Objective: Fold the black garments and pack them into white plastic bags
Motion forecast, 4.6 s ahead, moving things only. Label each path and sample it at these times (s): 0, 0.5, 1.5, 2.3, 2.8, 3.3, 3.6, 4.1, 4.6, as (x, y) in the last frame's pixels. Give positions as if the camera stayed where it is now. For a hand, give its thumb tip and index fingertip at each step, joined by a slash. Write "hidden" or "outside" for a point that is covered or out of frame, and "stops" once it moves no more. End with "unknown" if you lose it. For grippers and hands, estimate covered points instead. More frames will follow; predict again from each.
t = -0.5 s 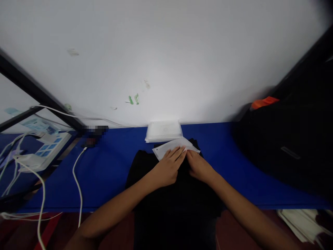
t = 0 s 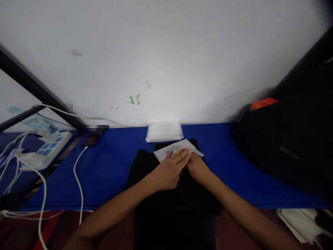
white plastic bag with logo: (178, 150) (181, 154) (171, 154) (196, 126) (198, 128) stops
left hand: (173, 175)/(193, 154) (169, 175)/(185, 167) (147, 160)/(152, 162) (151, 198)/(156, 184) (142, 201)/(144, 198) (138, 170)/(140, 171) (158, 148)/(156, 143) (155, 178)/(156, 177) (136, 163)/(138, 167)
right hand: (182, 162)/(177, 157) (178, 170)/(175, 160) (198, 156)/(192, 156) (208, 134)/(198, 122) (199, 176)/(189, 165) (208, 174)/(203, 171) (195, 143)/(188, 138) (203, 168)/(197, 164) (187, 153)/(185, 152)

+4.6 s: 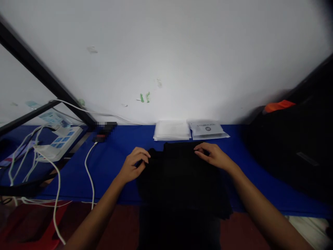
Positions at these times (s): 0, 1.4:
left hand: (146, 160)/(148, 164) (167, 164)/(161, 163)

